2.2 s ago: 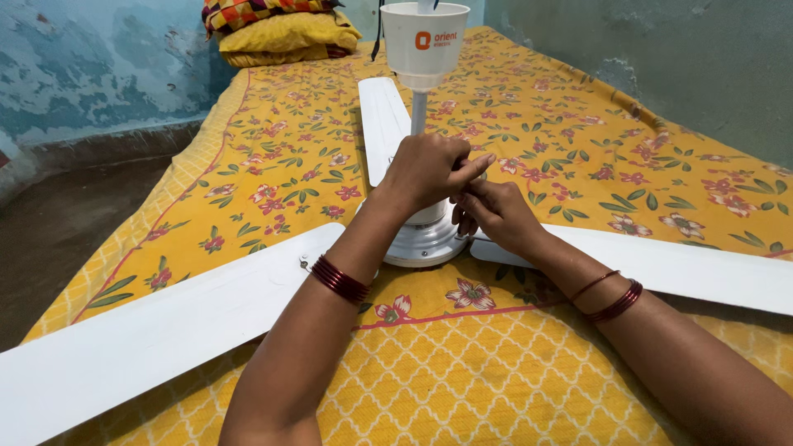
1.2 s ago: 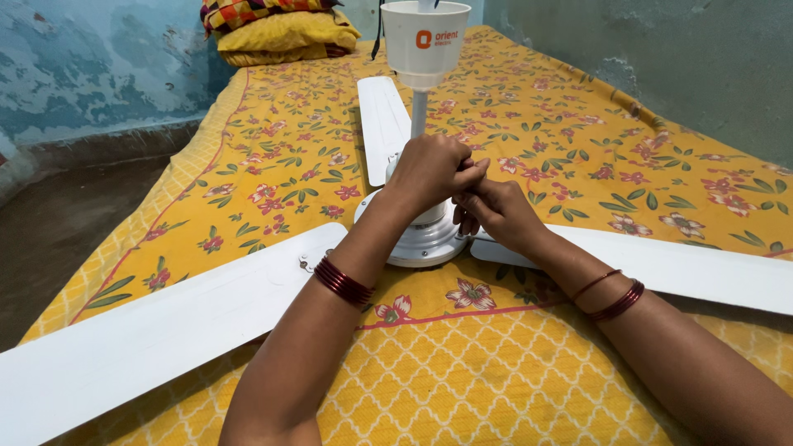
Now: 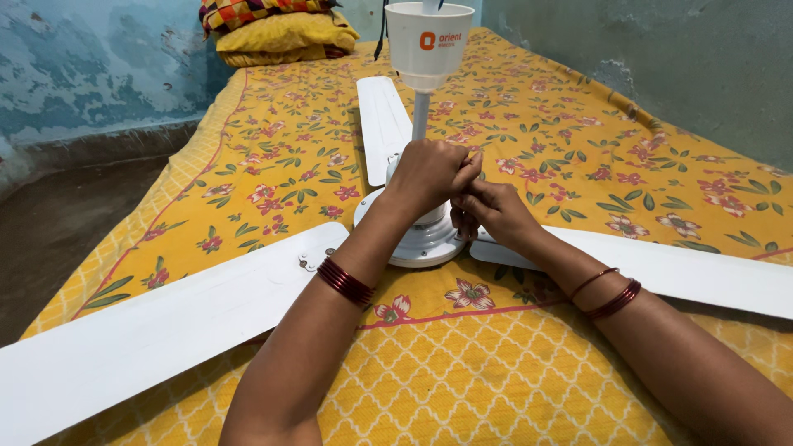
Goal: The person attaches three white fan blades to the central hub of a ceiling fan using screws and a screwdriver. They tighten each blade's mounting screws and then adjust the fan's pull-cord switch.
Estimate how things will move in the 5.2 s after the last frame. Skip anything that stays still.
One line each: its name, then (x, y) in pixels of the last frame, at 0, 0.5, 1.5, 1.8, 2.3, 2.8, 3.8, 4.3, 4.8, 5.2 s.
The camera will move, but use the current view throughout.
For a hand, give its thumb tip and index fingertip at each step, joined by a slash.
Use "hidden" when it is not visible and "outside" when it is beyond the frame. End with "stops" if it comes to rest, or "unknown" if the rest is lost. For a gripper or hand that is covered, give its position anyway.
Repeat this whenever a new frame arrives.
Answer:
red-handled screwdriver: hidden hidden (462, 208) (462, 207) (462, 207) (462, 208) (465, 191) stops
left hand: (479, 157)/(458, 172) (479, 157)/(457, 173) (481, 157)/(462, 168) (492, 162)/(456, 176) (492, 161)/(457, 167) (484, 161)/(457, 168) (477, 164)/(483, 157) (477, 168)/(484, 148) (478, 169)/(472, 158) (471, 170)/(482, 163)
right hand: (460, 194)/(455, 206) (459, 197)/(451, 205) (463, 196)/(453, 200) (461, 200)/(457, 202) (460, 202)/(456, 203) (460, 199)/(459, 204) (461, 204)/(459, 202) (458, 208)/(458, 210) (455, 210)/(456, 209) (456, 214)/(459, 216)

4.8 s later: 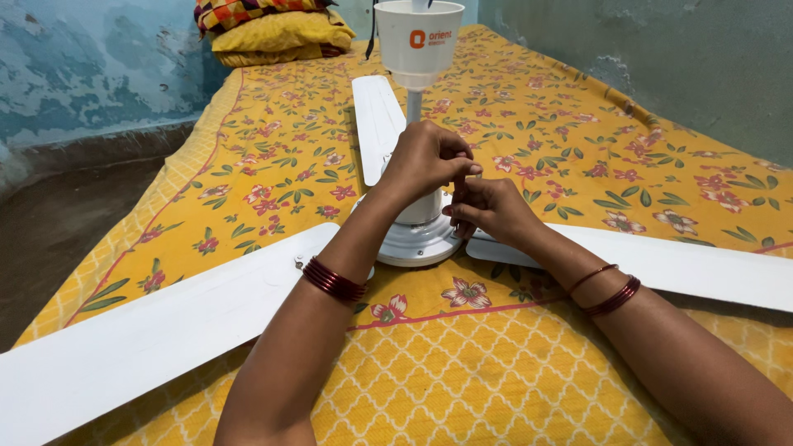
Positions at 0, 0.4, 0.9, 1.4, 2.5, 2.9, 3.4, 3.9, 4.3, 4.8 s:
red-handled screwdriver: (460, 188) (463, 189) (459, 188) (461, 189) (460, 188) (460, 187) (458, 190) (458, 203) stops
left hand: (474, 168)/(468, 157) (467, 169)/(478, 161) (463, 168)/(482, 161) (468, 166)/(480, 156) (457, 168)/(477, 168) (456, 171)/(475, 169) (459, 167)/(477, 160) (480, 163)/(456, 159) (472, 159)/(453, 168) (472, 159)/(450, 171)
right hand: (452, 209)/(452, 208) (453, 213)/(456, 215) (450, 216)/(457, 218) (452, 212)/(455, 215) (453, 211)/(452, 213) (452, 211)/(451, 213) (454, 204)/(450, 204) (458, 199)/(450, 200) (459, 200)/(449, 203) (461, 194)/(453, 206)

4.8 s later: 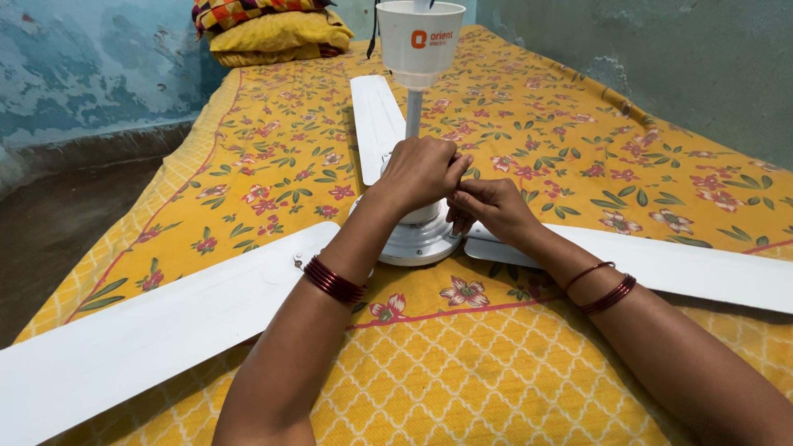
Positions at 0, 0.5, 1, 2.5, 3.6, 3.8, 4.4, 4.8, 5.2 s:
left hand: (468, 158)/(447, 171) (466, 161)/(453, 166) (464, 159)/(444, 165) (474, 158)/(454, 164) stops

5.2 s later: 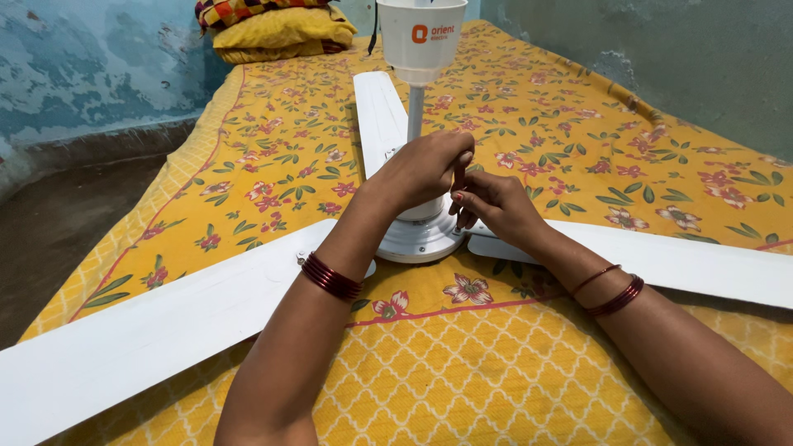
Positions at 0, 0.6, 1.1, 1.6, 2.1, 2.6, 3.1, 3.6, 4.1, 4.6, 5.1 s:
red-handled screwdriver: (460, 185) (458, 201) (459, 201) (461, 202) (462, 199) (461, 193) (459, 201) (468, 195) (508, 200) (551, 206) (551, 206)
left hand: (470, 159)/(458, 157) (481, 155)/(460, 160) (478, 159)/(460, 162) (479, 160)/(462, 162) (477, 161)/(459, 165) (468, 166)/(457, 160) (475, 157)/(455, 161) (483, 152)/(472, 147) (390, 157)/(365, 150) (410, 260)/(366, 211) (389, 245)/(329, 208)
right hand: (458, 194)/(452, 195) (461, 194)/(457, 194) (463, 192)/(456, 193) (464, 194)/(453, 189) (465, 194)/(454, 195) (466, 188)/(455, 193) (463, 191)/(455, 191) (472, 182)/(464, 177) (546, 185)/(546, 174) (439, 242)/(438, 196) (452, 293)/(429, 248)

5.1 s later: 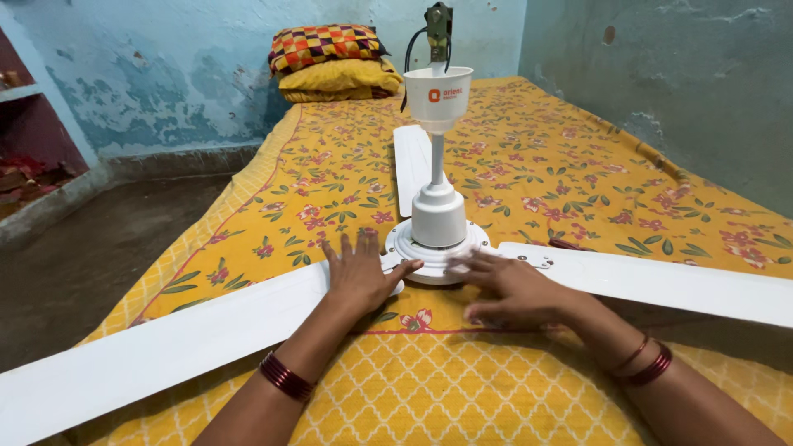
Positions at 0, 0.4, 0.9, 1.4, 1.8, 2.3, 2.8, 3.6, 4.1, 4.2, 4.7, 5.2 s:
white three-blade ceiling fan: (439, 237) (439, 237) (439, 237) (439, 237) (439, 237) (443, 243) (448, 225) (453, 213) (450, 216) (449, 214) (439, 212) (446, 212)
left hand: (420, 266)/(369, 229) (422, 296)/(382, 244) (418, 332)/(434, 314) (403, 278)/(412, 265) (404, 245)/(409, 222) (448, 166)/(429, 163) (440, 132)/(437, 146) (427, 119)/(442, 130) (428, 121)/(441, 129) (425, 121)/(438, 123) (406, 98)/(424, 110) (413, 100)/(428, 108)
right hand: (473, 315)/(455, 273) (470, 283)/(452, 282) (474, 288)/(467, 250) (483, 281)/(465, 248) (483, 256)/(483, 247) (488, 255)/(499, 248) (506, 284)/(516, 285) (554, 247)/(524, 258) (559, 245)/(538, 253) (555, 246)/(535, 250) (461, 261)/(458, 238) (443, 284)/(436, 269)

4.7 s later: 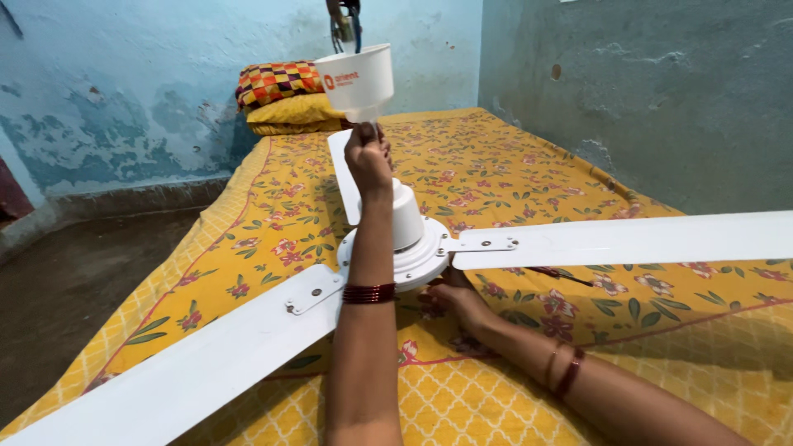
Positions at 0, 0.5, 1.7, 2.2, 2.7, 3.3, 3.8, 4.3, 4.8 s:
left hand: (363, 123)/(382, 135) (369, 125)/(385, 132) (357, 127)/(375, 142) (359, 127)/(377, 139) (366, 128)/(382, 138) (366, 129)/(385, 144) (373, 130)/(391, 146) (380, 132)/(398, 146) (383, 132)/(401, 147)
right hand: (432, 287)/(427, 263) (415, 313)/(407, 298) (519, 300)/(513, 288) (539, 259)/(520, 268) (511, 280)/(511, 225) (535, 298)/(504, 272) (503, 344)/(481, 316) (518, 303)/(506, 281) (493, 265)/(494, 249)

